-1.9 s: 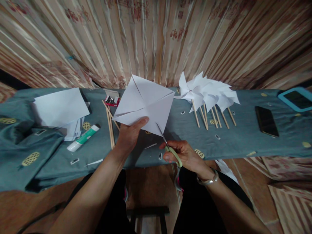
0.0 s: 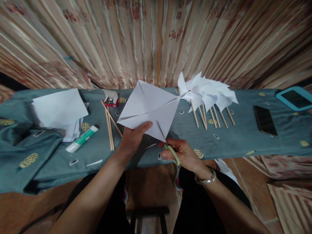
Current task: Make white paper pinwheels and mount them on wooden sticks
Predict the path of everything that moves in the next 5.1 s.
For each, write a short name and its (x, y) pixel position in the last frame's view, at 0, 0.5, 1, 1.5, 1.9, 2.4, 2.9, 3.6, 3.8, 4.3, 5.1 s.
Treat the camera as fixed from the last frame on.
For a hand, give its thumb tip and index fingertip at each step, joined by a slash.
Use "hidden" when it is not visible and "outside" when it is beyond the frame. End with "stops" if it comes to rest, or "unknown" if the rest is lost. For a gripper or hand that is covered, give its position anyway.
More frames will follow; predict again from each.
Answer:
white paper square with diagonal cuts: (149, 111) (151, 112) (151, 111) (152, 112) (153, 114) (154, 114) (154, 114) (150, 113) (143, 109) (151, 120) (153, 130)
green-handled scissors: (168, 146) (169, 146) (168, 145) (169, 145) (169, 146) (169, 145) (169, 144) (169, 149) (171, 152) (186, 127) (190, 130)
thin white paper scrap: (151, 146) (151, 146) (151, 146) (151, 146) (151, 146) (151, 146) (151, 146) (151, 146) (151, 146) (151, 146) (150, 167)
left hand: (153, 122)/(145, 112) (154, 124)/(148, 114) (154, 124)/(148, 113) (155, 124)/(150, 116) (156, 126)/(152, 121) (156, 125)/(152, 119) (157, 126)/(152, 118) (153, 124)/(147, 114) (146, 120)/(138, 109) (155, 129)/(149, 117) (145, 158)/(146, 153)
right hand: (159, 155)/(159, 150) (160, 156)/(161, 152) (158, 156)/(161, 151) (158, 155)/(163, 154) (159, 155)/(161, 152) (159, 153)/(165, 154) (158, 152)/(165, 153) (159, 155)/(160, 154) (162, 163)/(164, 156) (188, 135)/(193, 125) (160, 132)/(156, 123)

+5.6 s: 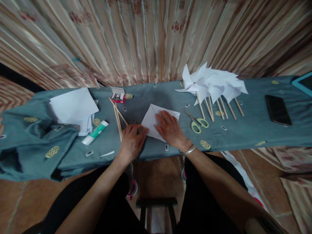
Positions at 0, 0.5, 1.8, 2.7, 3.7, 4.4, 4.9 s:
left hand: (144, 134)/(149, 130) (144, 134)/(149, 129) (137, 138)/(140, 132) (162, 132)/(166, 125) stops
right hand: (156, 126)/(156, 115) (156, 126)/(156, 115) (157, 124)/(157, 113) (174, 145)/(168, 145) (171, 115)/(174, 105) (183, 112)/(178, 105) (174, 115)/(172, 109)

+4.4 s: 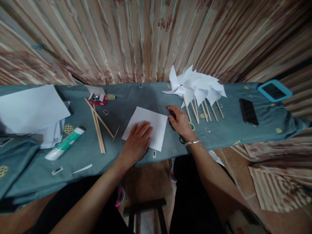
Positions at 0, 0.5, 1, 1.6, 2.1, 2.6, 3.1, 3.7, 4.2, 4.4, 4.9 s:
green and white glue stick: (67, 142) (67, 142) (67, 142) (85, 126) (145, 117) (156, 111) (157, 114) (157, 116) (155, 117) stops
white glue stick cap: (52, 155) (52, 155) (52, 155) (61, 130) (131, 120) (135, 119) (121, 119) stops
left hand: (149, 138)/(152, 129) (149, 138)/(153, 128) (152, 143)/(157, 134) (149, 142)/(156, 135) (139, 125)/(135, 110) (143, 122)/(142, 116) (123, 121)/(125, 112) (139, 130)/(144, 124) (150, 141)/(149, 134) (151, 143)/(151, 133) (151, 143)/(151, 133)
right hand: (170, 116)/(165, 108) (161, 120)/(158, 113) (88, 145)/(77, 143) (87, 133)/(84, 126) (146, 120)/(147, 114) (155, 111)/(155, 113) (155, 113)/(156, 116) (155, 114)/(157, 120) (152, 117)/(155, 120) (151, 119)/(154, 122) (149, 124)/(153, 123)

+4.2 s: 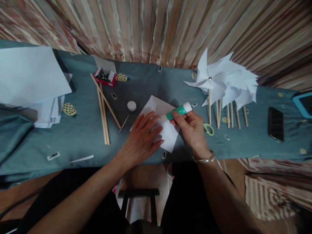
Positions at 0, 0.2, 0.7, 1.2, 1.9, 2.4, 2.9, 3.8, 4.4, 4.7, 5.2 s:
green and white glue stick: (176, 113) (175, 114) (173, 115) (171, 115) (168, 117) (168, 119) (169, 120) (171, 118) (170, 117) stops
right hand: (173, 112)/(174, 116) (170, 114)/(172, 117) (165, 119)/(169, 118) (164, 119)/(168, 117) (161, 123)/(165, 119) (162, 124)/(165, 120) (163, 125)/(165, 120) (165, 124)/(168, 120) (165, 123)/(168, 120) (164, 122)/(167, 119) (162, 122)/(166, 119)

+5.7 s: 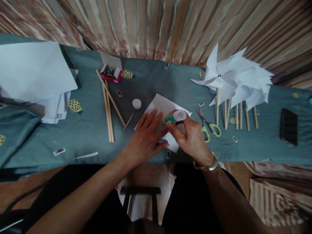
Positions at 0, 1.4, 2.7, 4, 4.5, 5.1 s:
green and white glue stick: (173, 118) (189, 110) (178, 118) (80, 117) stops
white glue stick cap: (136, 104) (137, 104) (158, 116) (66, 126) (63, 126) (63, 126)
left hand: (168, 144)/(171, 128) (136, 107)/(142, 99) (162, 122)/(157, 110) (79, 124)/(77, 114) (160, 146)/(159, 150) (162, 145)/(165, 142)
right hand: (167, 123)/(169, 118) (200, 102)/(188, 109) (182, 118)/(178, 115) (182, 136)/(173, 132) (188, 149)/(175, 138) (179, 150)/(174, 137)

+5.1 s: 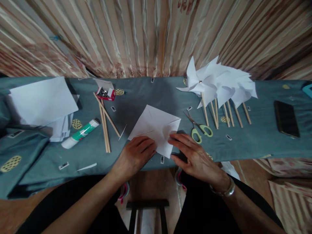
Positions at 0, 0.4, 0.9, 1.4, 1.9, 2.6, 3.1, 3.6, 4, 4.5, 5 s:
left hand: (154, 151)/(157, 147) (155, 150)/(156, 147) (156, 151)/(158, 142) (154, 149)/(158, 144) (154, 148)/(157, 143) (154, 149)/(158, 144) (154, 149)/(158, 144) (154, 148)/(158, 144) (152, 147)/(157, 143) (154, 146)/(157, 144) (132, 134)/(141, 133)
right hand: (172, 154)/(166, 142) (168, 158)/(164, 141) (163, 139)/(161, 140) (160, 135)/(158, 137) (160, 135)/(159, 136) (161, 135)/(158, 135) (161, 137)/(154, 133) (161, 138)/(155, 132) (157, 137)/(152, 132) (173, 126)/(163, 116) (174, 128)/(172, 122)

